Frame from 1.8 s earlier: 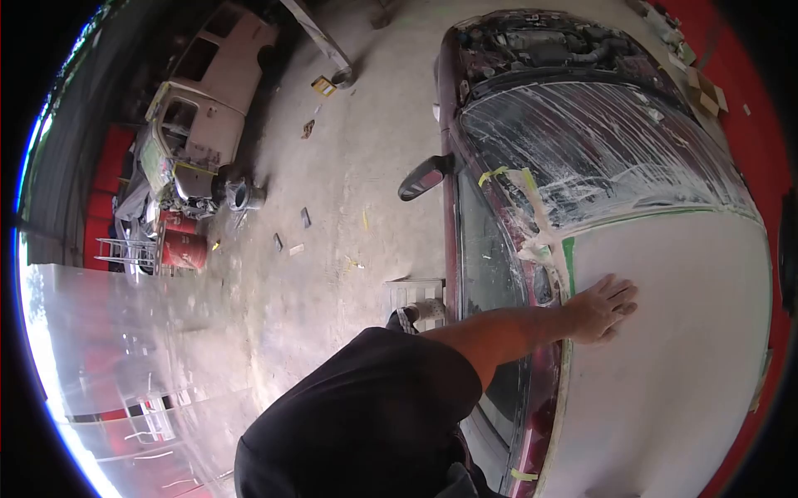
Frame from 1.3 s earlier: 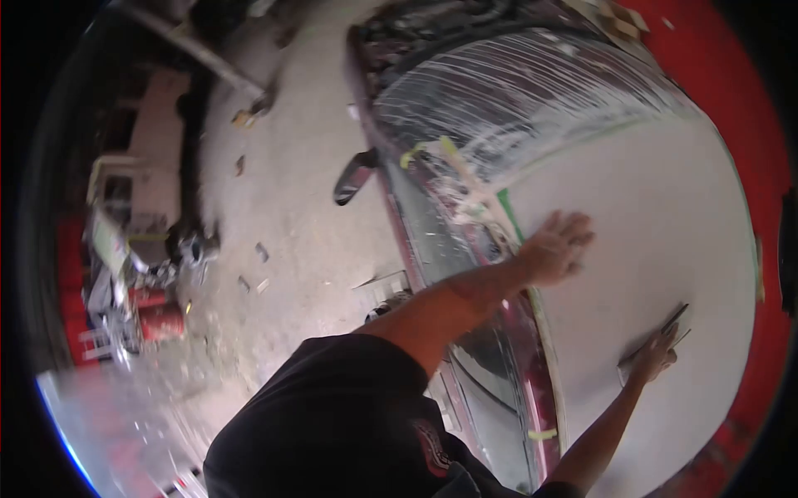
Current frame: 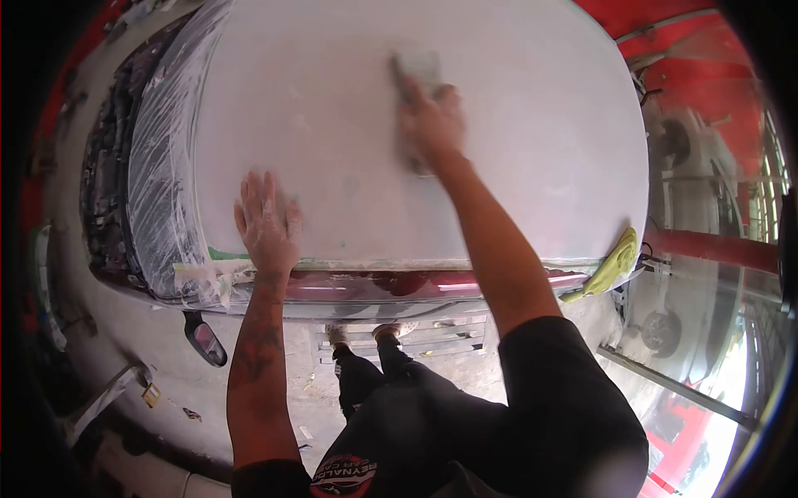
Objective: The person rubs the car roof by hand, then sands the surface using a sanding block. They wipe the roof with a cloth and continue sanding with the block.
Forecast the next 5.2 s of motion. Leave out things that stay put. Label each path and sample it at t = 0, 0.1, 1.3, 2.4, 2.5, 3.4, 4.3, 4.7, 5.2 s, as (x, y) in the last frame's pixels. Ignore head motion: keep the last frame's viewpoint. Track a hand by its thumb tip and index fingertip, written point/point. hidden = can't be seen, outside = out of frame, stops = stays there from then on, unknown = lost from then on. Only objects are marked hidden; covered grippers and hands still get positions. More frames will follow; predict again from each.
long sanding block: (423, 110) (525, 138) (458, 102) (322, 106) (347, 105) (540, 141) (326, 103) (542, 145) (521, 127)
right hand: (404, 109)/(409, 81) (509, 128)/(526, 108) (444, 93)/(452, 64) (308, 107)/(303, 78) (332, 109)/(329, 79) (528, 121)/(545, 105) (303, 104)/(300, 80) (536, 129)/(554, 117) (508, 115)/(523, 91)

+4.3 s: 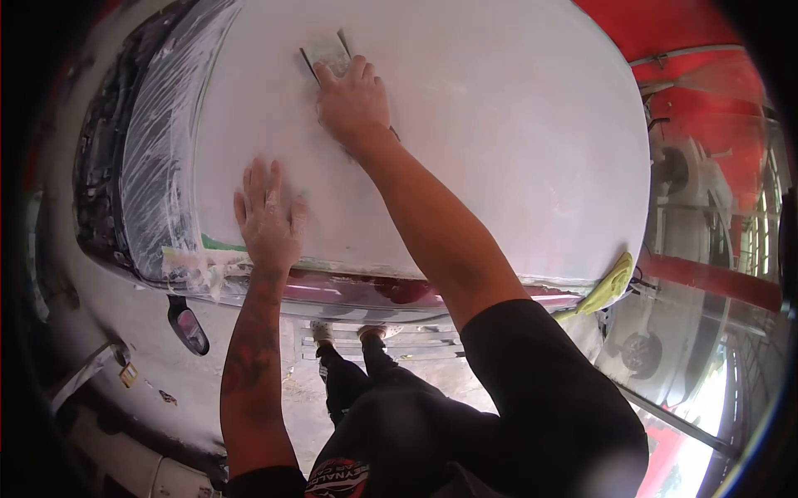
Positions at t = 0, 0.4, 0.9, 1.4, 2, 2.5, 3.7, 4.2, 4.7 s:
long sanding block: (345, 95) (555, 164) (538, 145) (401, 103) (363, 105) (401, 96) (507, 124) (561, 161) (485, 119)
right hand: (321, 92)/(321, 66) (551, 148)/(570, 138) (527, 131)/(544, 109) (383, 98)/(388, 68) (342, 107)/(342, 75) (383, 95)/(386, 67) (494, 118)/(511, 99) (555, 144)/(570, 135) (471, 118)/(483, 96)

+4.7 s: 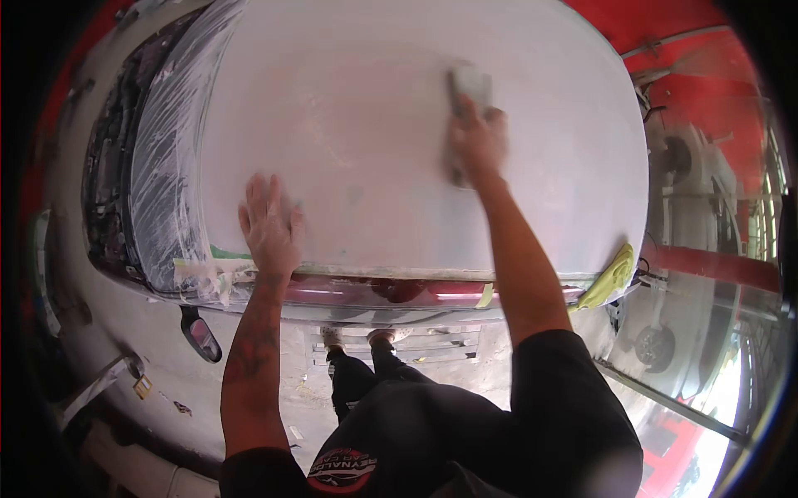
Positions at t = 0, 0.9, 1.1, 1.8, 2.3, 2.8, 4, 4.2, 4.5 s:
long sanding block: (469, 122) (495, 139) (342, 117) (365, 121) (388, 112) (529, 129) (551, 167) (394, 127) (464, 134)
right hand: (455, 122)/(466, 99) (483, 137)/(494, 113) (335, 123)/(332, 95) (349, 127)/(343, 99) (371, 105)/(379, 80) (516, 118)/(532, 104) (544, 154)/(560, 141) (382, 123)/(388, 96) (449, 132)/(460, 109)

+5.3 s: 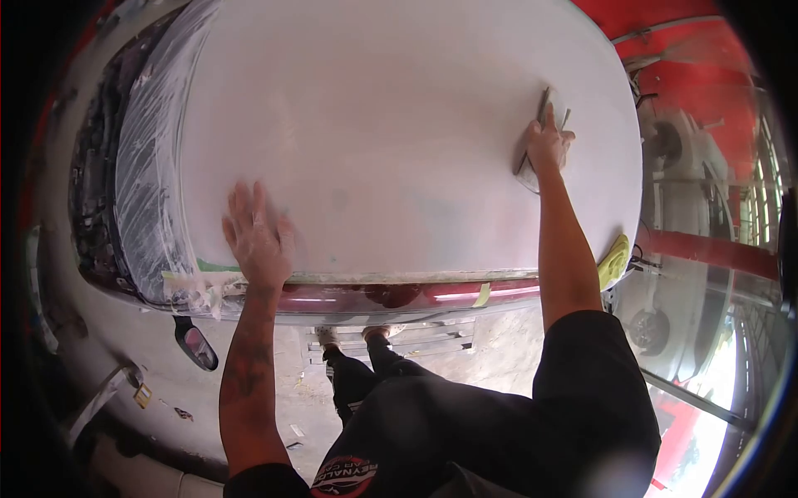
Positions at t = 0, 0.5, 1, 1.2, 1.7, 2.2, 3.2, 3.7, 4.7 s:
long sanding block: (544, 139) (517, 118) (390, 83) (559, 148) (459, 98) (331, 91) (526, 156) (529, 156) (337, 83)
right hand: (533, 123)/(549, 106) (507, 105)/(520, 82) (378, 77)/(375, 47) (553, 128)/(574, 115) (441, 90)/(453, 64) (315, 93)/(311, 64) (516, 141)/(536, 123) (516, 145)/(532, 128) (322, 80)/(319, 56)

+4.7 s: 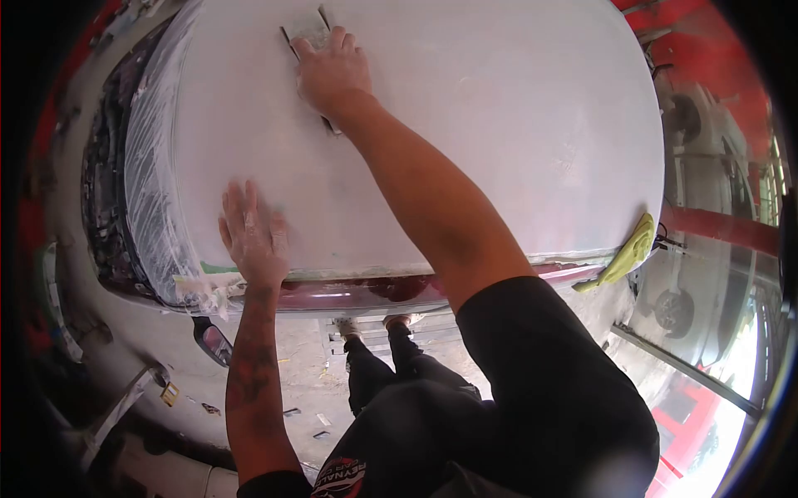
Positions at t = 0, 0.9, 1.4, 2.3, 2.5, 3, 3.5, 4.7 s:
long sanding block: (322, 70) (604, 382) (486, 466) (504, 454) (491, 462) (508, 453) (497, 435) (562, 252)
yellow-green cloth: (628, 251) (628, 251) (620, 261) (498, 114) (395, 92) (256, 166) (179, 231) (127, 415)
left hand: (277, 213)/(251, 183) (274, 188)/(247, 167) (642, 275)/(660, 258) (496, 97)/(495, 64) (369, 82)/(359, 49) (212, 177)/(205, 151) (136, 267)/(129, 254) unknown
right hand: (304, 68)/(299, 45) (609, 380)/(613, 374) (492, 464)/(487, 462) (505, 456)/(507, 451) (495, 461)/(498, 457) (518, 452)/(517, 446) (509, 434)/(506, 426) (574, 248)/(584, 240)

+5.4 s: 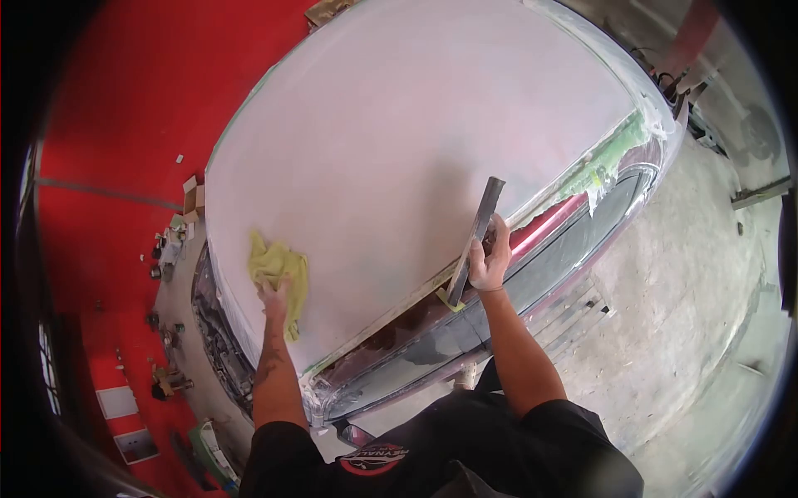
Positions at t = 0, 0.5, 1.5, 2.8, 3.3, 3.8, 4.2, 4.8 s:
long sanding block: (475, 242) (478, 241) (479, 241) (489, 243) (464, 222) stops
yellow-green cloth: (279, 274) (437, 121) (269, 327) (513, 104) stops
left hand: (283, 279)/(260, 266) (464, 130)/(443, 99) (268, 321)/(256, 320) (408, 253)/(376, 229) (364, 247)/(331, 233) (336, 165)/(310, 156) (341, 169)/(315, 159) (362, 221)/(333, 204)
right hand: (473, 239)/(492, 213) (479, 246)/(496, 216) (482, 242)/(501, 214) (492, 235)/(501, 206) (461, 213)/(470, 186) stops

